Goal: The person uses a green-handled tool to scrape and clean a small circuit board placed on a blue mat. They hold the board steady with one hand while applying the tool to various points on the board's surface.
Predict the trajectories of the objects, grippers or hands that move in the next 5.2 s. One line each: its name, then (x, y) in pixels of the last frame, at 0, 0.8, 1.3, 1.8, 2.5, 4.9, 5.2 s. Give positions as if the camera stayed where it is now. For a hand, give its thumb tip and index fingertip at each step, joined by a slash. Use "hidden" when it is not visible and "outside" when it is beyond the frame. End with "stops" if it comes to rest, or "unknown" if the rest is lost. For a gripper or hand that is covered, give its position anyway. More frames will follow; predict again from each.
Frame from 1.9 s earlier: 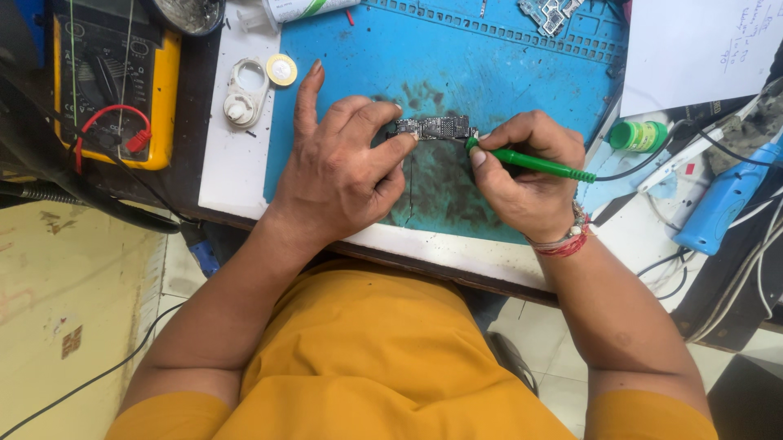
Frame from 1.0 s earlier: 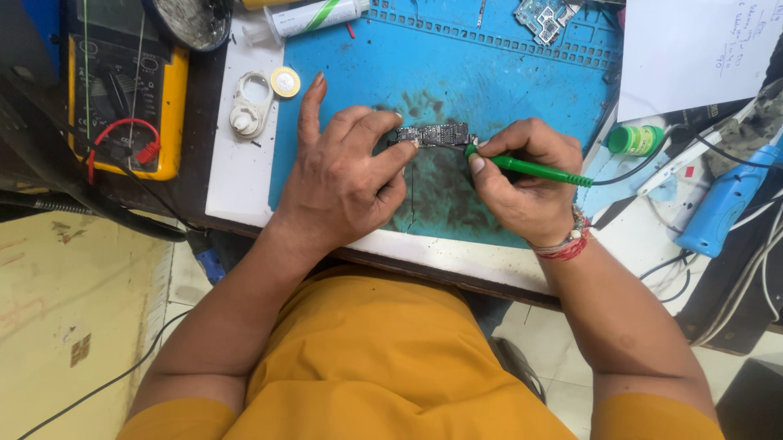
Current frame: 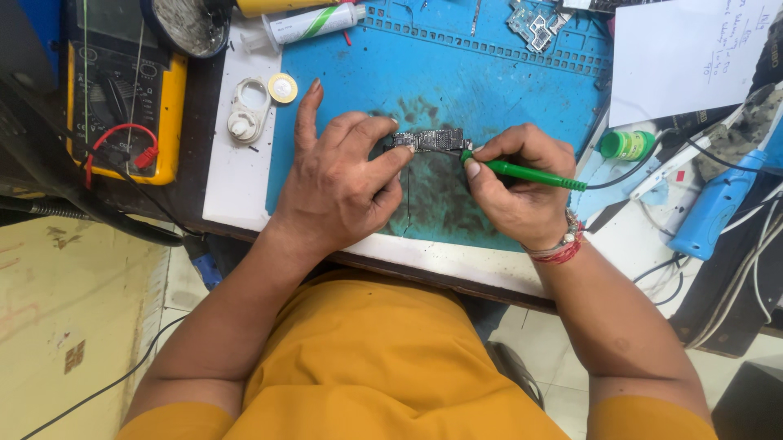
green-handled soldering iron: (510, 170) (509, 169) (509, 169) (509, 170) (511, 168) (541, 133) (549, 136)
small dark circuit board: (429, 141) (429, 140) (429, 139) (430, 139) (431, 139) (440, 154) (440, 154)
left hand: (397, 174)/(404, 153) (396, 175)/(405, 154) (397, 176)/(405, 154) (397, 175)/(405, 153) (397, 174)/(404, 154) (443, 56)/(426, 1) (457, 186)/(414, 113)
right hand: (474, 159)/(485, 158) (474, 158)/(486, 158) (474, 160)/(485, 159) (474, 160)/(485, 160) (475, 159)/(486, 158) (521, 127)/(523, 102) (536, 127)/(538, 99)

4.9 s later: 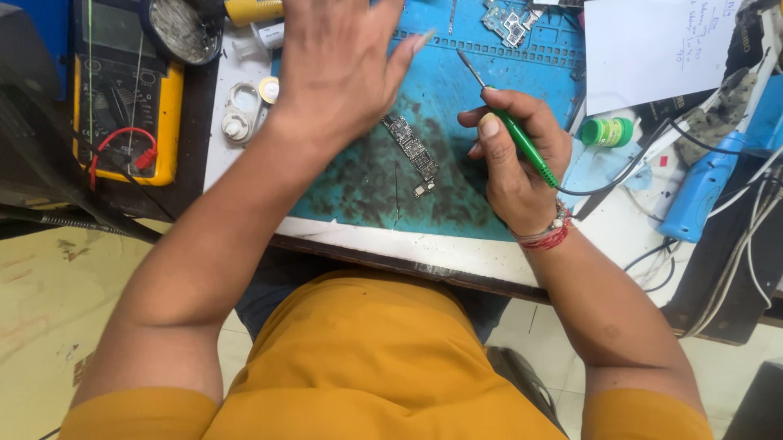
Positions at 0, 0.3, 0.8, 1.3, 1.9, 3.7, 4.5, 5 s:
green-handled soldering iron: (510, 125) (518, 128) (535, 119) (524, 143) (556, 110) (501, 132) stops
small dark circuit board: (412, 150) (412, 150) (426, 151) (423, 136) (427, 125) stops
left hand: (411, 53)/(391, 0) (432, 180)/(385, 109) (433, 197)/(423, 84) (412, 99)/(422, 85) (398, 114)/(402, 83) (386, 114)/(378, 94) stops
right hand: (490, 119)/(491, 95) (504, 119)/(506, 92) (521, 111)/(515, 94) (496, 128)/(504, 130) (538, 97)/(543, 96) (470, 120)/(482, 122) stops

